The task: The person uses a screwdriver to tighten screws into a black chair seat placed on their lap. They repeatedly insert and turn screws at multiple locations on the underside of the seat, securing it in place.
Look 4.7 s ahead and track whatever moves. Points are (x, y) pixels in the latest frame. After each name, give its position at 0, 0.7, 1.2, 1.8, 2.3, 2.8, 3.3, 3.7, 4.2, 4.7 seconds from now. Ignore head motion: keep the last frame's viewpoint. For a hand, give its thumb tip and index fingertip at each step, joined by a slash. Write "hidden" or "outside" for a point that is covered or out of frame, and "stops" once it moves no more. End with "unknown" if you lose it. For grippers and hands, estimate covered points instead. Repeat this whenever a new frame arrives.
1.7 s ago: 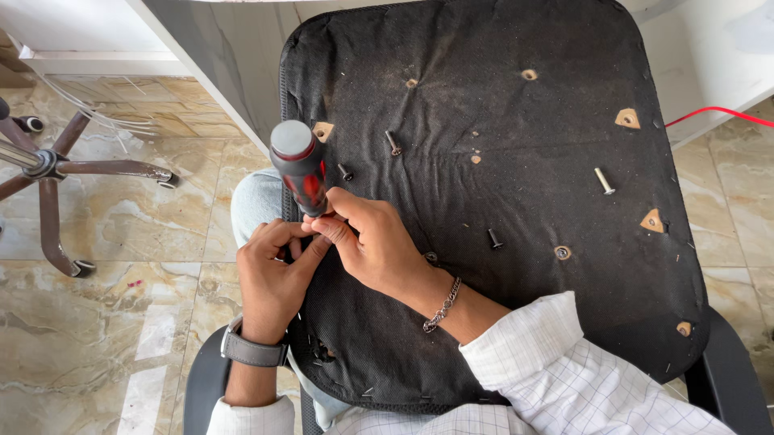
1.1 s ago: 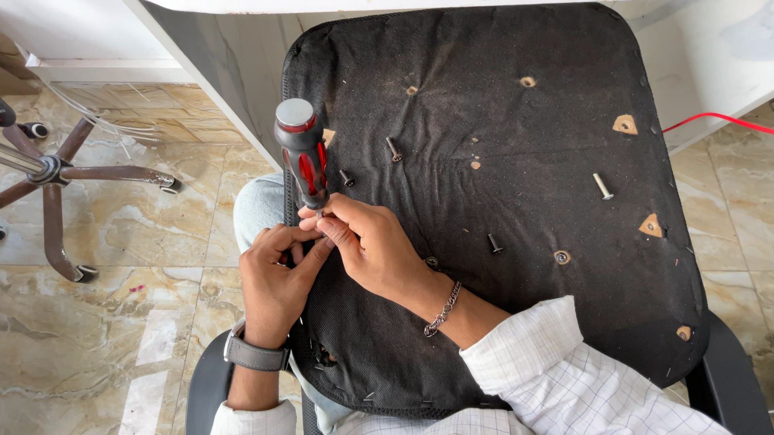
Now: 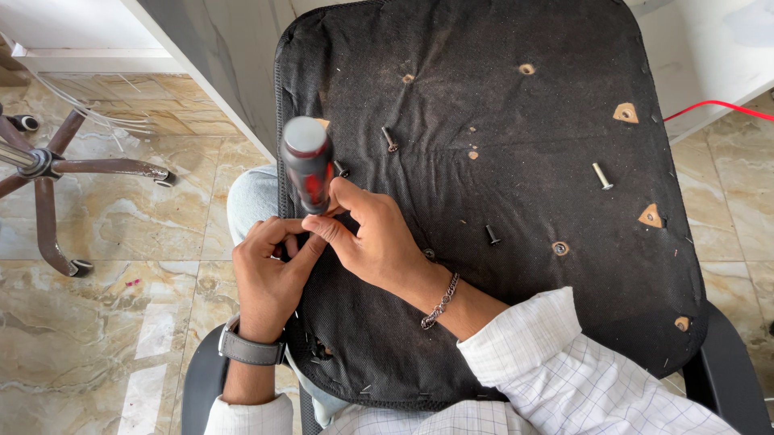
red and gray screwdriver: (310, 166) (301, 156) (317, 166) (303, 160) (302, 152) (315, 156) (310, 152) (304, 140) (307, 151) (316, 152)
right hand: (305, 223)/(328, 218) (305, 221)/(320, 217) (305, 225)/(311, 211) (306, 219)/(301, 208) (307, 219)/(313, 216) (308, 221)/(323, 214) (308, 219)/(321, 215) (314, 217)/(314, 216) (310, 218)/(311, 215) (309, 219)/(306, 215)

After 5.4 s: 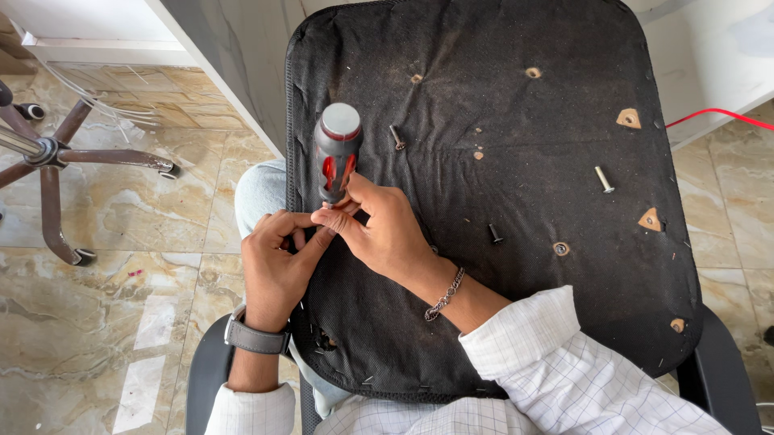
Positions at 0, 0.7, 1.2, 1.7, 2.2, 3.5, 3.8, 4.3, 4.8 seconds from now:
red and gray screwdriver: (337, 153) (421, 134) (499, 106) (442, 122) (447, 94) (394, 72) (375, 33) (359, 43) (354, 57)
short black screw: (348, 163) (348, 163) (342, 173) hidden hidden (324, 116) (318, 115) (314, 120) hidden
left hand: (335, 228)/(319, 223) (332, 228)/(322, 219) (344, 190)/(349, 160) (345, 159)/(337, 144) (314, 123)/(313, 118) (315, 113)/(313, 116) (316, 116)/(313, 112) (321, 120)/(309, 113) (323, 116)/(308, 113)
right hand: (316, 215)/(327, 202) (349, 176)/(352, 177) (409, 145)/(413, 145) (361, 133)/(361, 134) (366, 116)/(366, 116) (324, 100)/(328, 100) (319, 84)/(327, 85) (310, 92)/(318, 92) (310, 93)/(321, 89)

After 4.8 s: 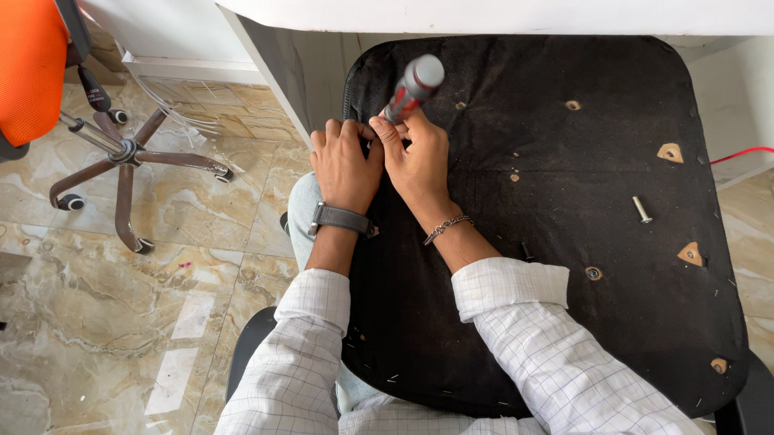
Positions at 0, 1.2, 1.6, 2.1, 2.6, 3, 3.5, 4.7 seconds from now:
red and gray screwdriver: (411, 92) (410, 97) (417, 98) (406, 93) (387, 93) (388, 90) (387, 96) (391, 116)
right hand: (372, 119)/(381, 116) (374, 118)/(382, 123) (380, 114)/(385, 116) (374, 119)/(384, 124) (364, 124)/(371, 121) (365, 122)/(371, 121) (363, 122)/(370, 129) (368, 127)/(364, 117)

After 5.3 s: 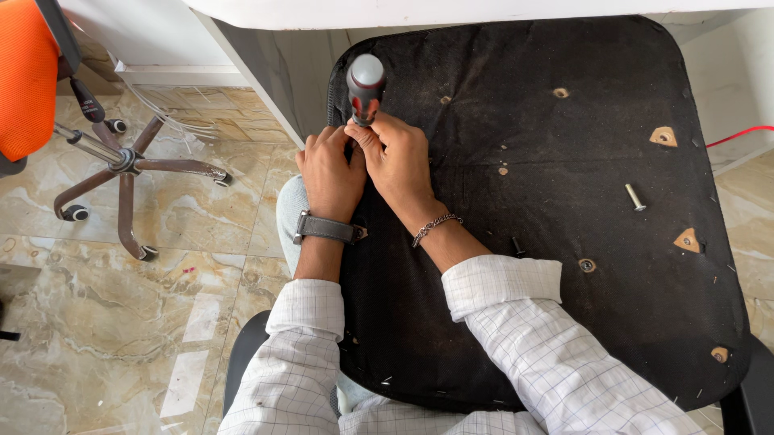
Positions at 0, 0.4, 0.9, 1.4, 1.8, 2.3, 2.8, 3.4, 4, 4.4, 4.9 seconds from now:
red and gray screwdriver: (365, 91) (350, 92) (355, 88) (363, 80) (379, 89) (364, 84) (365, 82) (352, 85) (362, 98) (364, 78) (366, 74)
right hand: (347, 126)/(354, 130) (340, 128)/(353, 134) (345, 128)/(352, 128) (350, 124)/(364, 132) (352, 122)/(352, 115) (347, 124)/(354, 126) (347, 125)/(355, 130) (343, 126)/(357, 133) (347, 128)/(352, 127) (347, 123)/(352, 123) (354, 120)/(355, 120)

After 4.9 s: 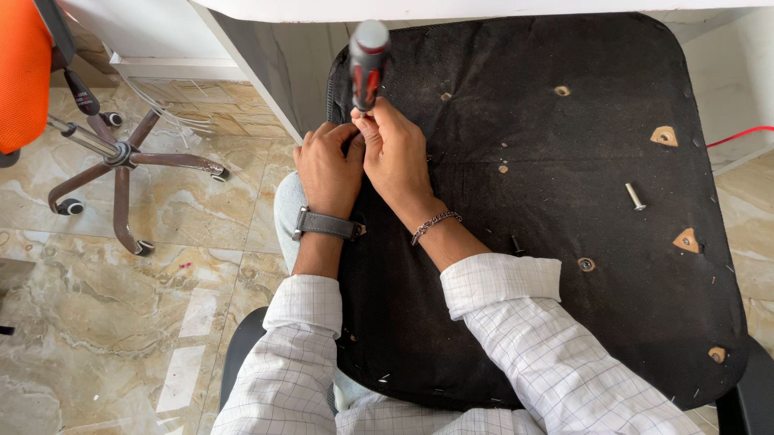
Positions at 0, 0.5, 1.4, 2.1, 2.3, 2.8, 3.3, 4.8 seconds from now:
red and gray screwdriver: (366, 69) (383, 59) (383, 69) (369, 69) (363, 62) (368, 69) (359, 73) (347, 78)

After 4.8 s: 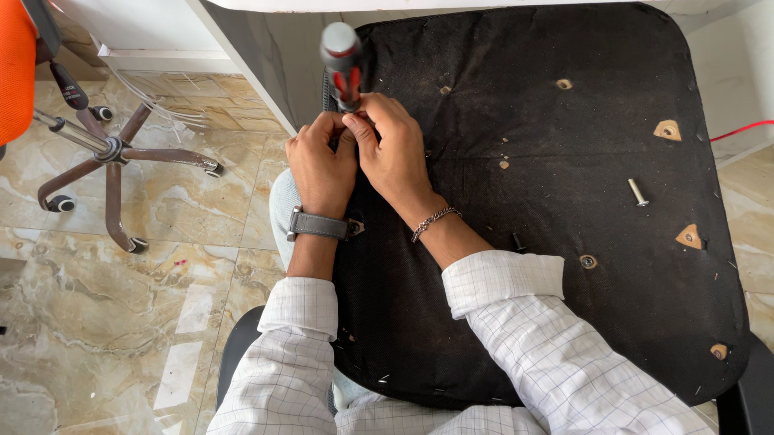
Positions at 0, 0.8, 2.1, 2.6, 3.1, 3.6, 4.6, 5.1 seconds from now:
red and gray screwdriver: (343, 69) (334, 76) (335, 73) (345, 72) (344, 80) (343, 70) (361, 73) (351, 75)

